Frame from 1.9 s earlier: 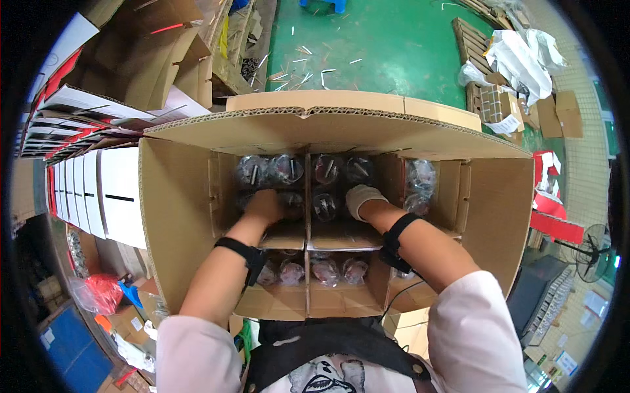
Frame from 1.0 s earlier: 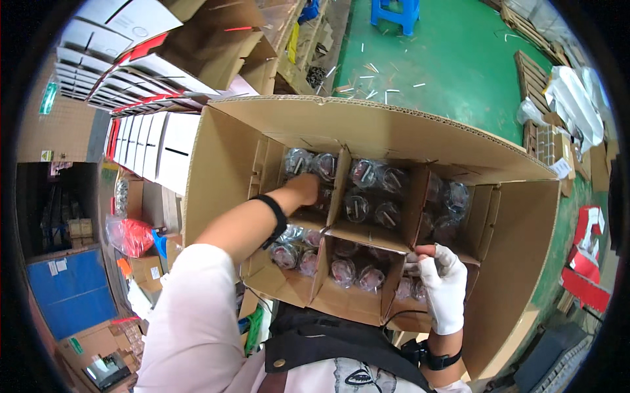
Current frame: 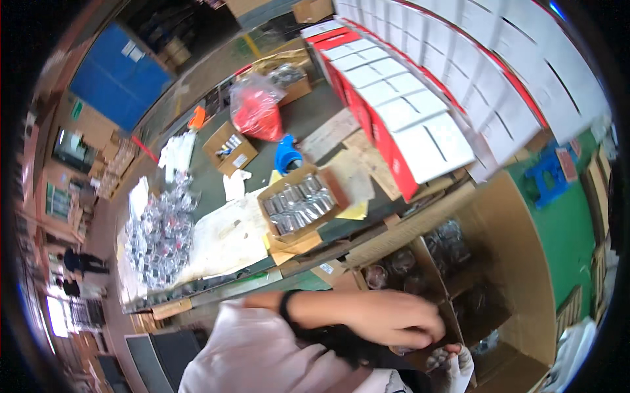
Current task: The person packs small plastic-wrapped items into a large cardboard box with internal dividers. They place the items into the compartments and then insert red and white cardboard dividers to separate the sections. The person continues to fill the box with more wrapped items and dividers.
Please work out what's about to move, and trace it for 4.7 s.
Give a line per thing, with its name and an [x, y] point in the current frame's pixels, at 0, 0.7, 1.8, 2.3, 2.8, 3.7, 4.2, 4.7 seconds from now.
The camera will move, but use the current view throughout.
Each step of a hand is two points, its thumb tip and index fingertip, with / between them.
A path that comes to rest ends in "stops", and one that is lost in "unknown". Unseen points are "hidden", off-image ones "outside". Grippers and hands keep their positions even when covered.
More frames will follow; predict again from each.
bunch of plastic-wrapped metal tubes: hidden hidden [238, 187] [253, 213] [244, 218] [256, 225] [351, 309] [395, 252]
bunch of plastic-wrapped metal tubes: hidden hidden [291, 225] [280, 208] [276, 211] [275, 219] outside [485, 391]
left hand: [423, 344]/[433, 337] [287, 207]/[301, 200] [237, 191]/[248, 183] [257, 215]/[262, 206] [252, 219]/[257, 207] [252, 231]/[270, 219] [346, 332]/[351, 322] [395, 245]/[398, 239]
right hand: [453, 352]/[448, 346] [269, 242]/[272, 241] [292, 234]/[294, 222] [267, 207]/[274, 197] [279, 196]/[281, 194] [262, 222]/[277, 208] outside/[493, 385] [492, 385]/[499, 376]

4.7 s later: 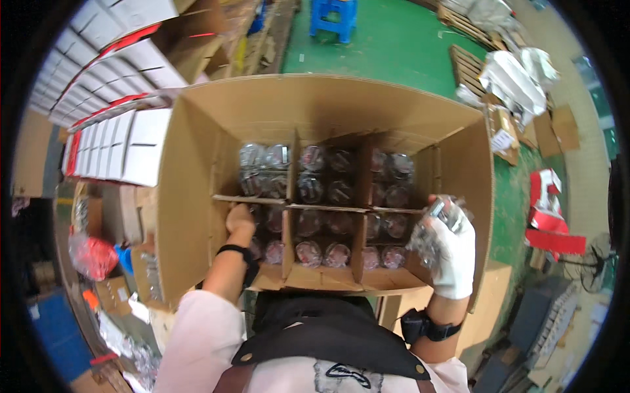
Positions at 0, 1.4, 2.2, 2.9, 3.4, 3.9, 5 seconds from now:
bunch of plastic-wrapped metal tubes: [252, 214] [258, 233] [256, 244] [252, 254] hidden hidden hidden
bunch of plastic-wrapped metal tubes: [434, 228] [405, 170] [388, 184] [414, 197] hidden hidden hidden
left hand: [245, 211]/[243, 204] [269, 240]/[264, 246] [263, 254]/[259, 258] [248, 264]/[245, 266] [278, 248]/[268, 256] [151, 272]/[156, 274] [166, 264]/[165, 252]
right hand: [429, 218]/[431, 200] [412, 165]/[412, 163] [385, 190]/[385, 188] [415, 193]/[419, 192] [395, 198]/[405, 189] [415, 185]/[419, 181] [168, 279]/[166, 273]

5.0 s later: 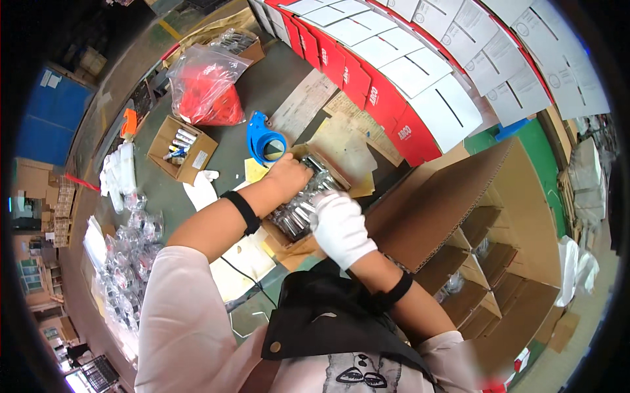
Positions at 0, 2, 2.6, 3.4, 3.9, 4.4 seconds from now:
bunch of plastic-wrapped metal tubes: [311, 177] [318, 285] [456, 291] [428, 264] [439, 270] [426, 253]
bunch of plastic-wrapped metal tubes: hidden [512, 302] [452, 288] [453, 305] [463, 304] [438, 307]
left hand: [289, 188]/[301, 178] [319, 306]/[328, 276] [460, 304]/[456, 292] [446, 273]/[438, 255] [442, 273]/[436, 273] [429, 260]/[420, 247]
right hand: [318, 218]/[321, 211] [499, 315]/[497, 300] [449, 287]/[453, 285] [455, 302]/[453, 301] [461, 305]/[462, 306] [442, 312]/[440, 310]

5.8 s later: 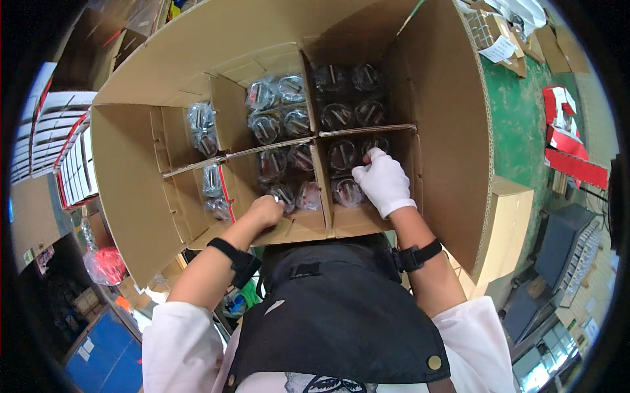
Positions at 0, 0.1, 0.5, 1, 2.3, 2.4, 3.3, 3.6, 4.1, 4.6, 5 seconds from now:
red and white ABCO inner box: [200, 203] [200, 203] [200, 203] [200, 203] [207, 204] [218, 197] [216, 188] [227, 173] [236, 184] [233, 188] [224, 187]
left hand: [281, 204]/[271, 208] [278, 205]/[269, 208] [277, 210]/[274, 208] [291, 207]/[282, 205] [232, 259]/[211, 234] [244, 242]/[219, 215] [229, 193]/[220, 178] [245, 206]/[238, 191] [237, 210]/[228, 187] [224, 184]/[239, 184] [208, 220]/[196, 198]
right hand: [362, 170]/[369, 161] [360, 174]/[366, 162] [362, 185]/[367, 174] [367, 180]/[369, 169] [222, 221]/[228, 214] [226, 208]/[237, 206] [213, 196]/[211, 187] [222, 169]/[215, 149] [243, 196]/[246, 188] [220, 192]/[231, 165] [241, 177]/[248, 150]

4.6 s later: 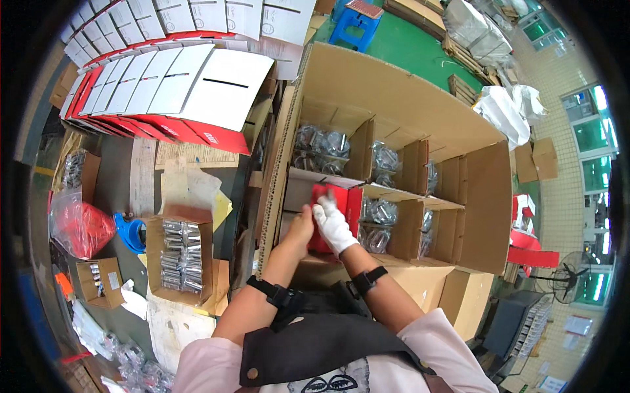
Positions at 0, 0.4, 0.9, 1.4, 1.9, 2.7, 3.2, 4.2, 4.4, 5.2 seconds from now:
red and white ABCO inner box: [389, 226] [389, 226] [389, 226] [389, 226] [383, 224] [367, 222] [368, 222] [383, 220] [386, 219] [372, 225]
left hand: [315, 207]/[312, 214] [316, 231]/[305, 206] [294, 215]/[283, 202] [306, 212]/[281, 196] [305, 216]/[289, 191] [367, 241]/[362, 232] [354, 251]/[352, 245] [361, 250]/[362, 223] [358, 247]/[358, 221] [344, 219]/[333, 213]
right hand: [309, 213]/[322, 193] [314, 209]/[332, 189] [291, 226]/[307, 200] [302, 198]/[292, 202] [381, 281]/[389, 262] [364, 228]/[361, 228] [376, 229]/[375, 222] [397, 234]/[402, 210] [394, 248]/[417, 218] [363, 222]/[385, 202]

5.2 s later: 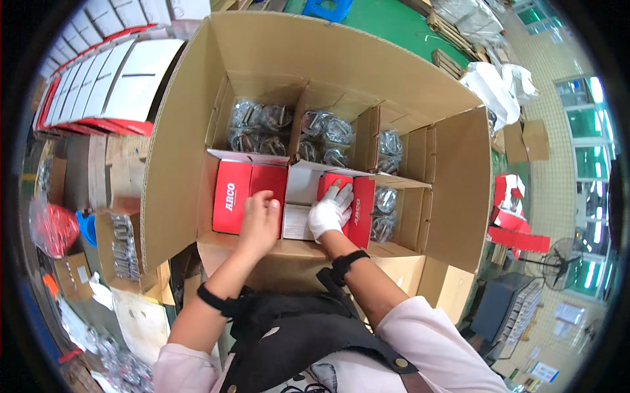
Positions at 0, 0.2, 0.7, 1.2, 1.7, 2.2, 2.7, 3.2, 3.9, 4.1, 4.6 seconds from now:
red and white ABCO inner box: [325, 206] [329, 205] [324, 204] [310, 206] [327, 205] stops
red and white ABCO inner box: [400, 214] [400, 214] [400, 214] [392, 217] [366, 204] [356, 205] [374, 211] [380, 214] [375, 213] stops
left hand: [277, 201]/[269, 195] [290, 197]/[283, 189] [313, 202]/[288, 179] [318, 212]/[305, 178] [357, 219]/[353, 218] [349, 236]/[350, 221] [357, 239]/[355, 230] [359, 237]/[360, 220] [394, 233]/[386, 230] [367, 241]/[356, 244] [372, 214]/[348, 201]
right hand: [316, 203]/[340, 182] [317, 199]/[341, 182] [320, 194]/[313, 201] [378, 257]/[388, 245] [394, 195]/[393, 188] [380, 196]/[380, 195] [384, 207]/[387, 194] [419, 216]/[427, 202] [383, 215]/[399, 199] [376, 212]/[396, 198] [384, 199]/[376, 202]

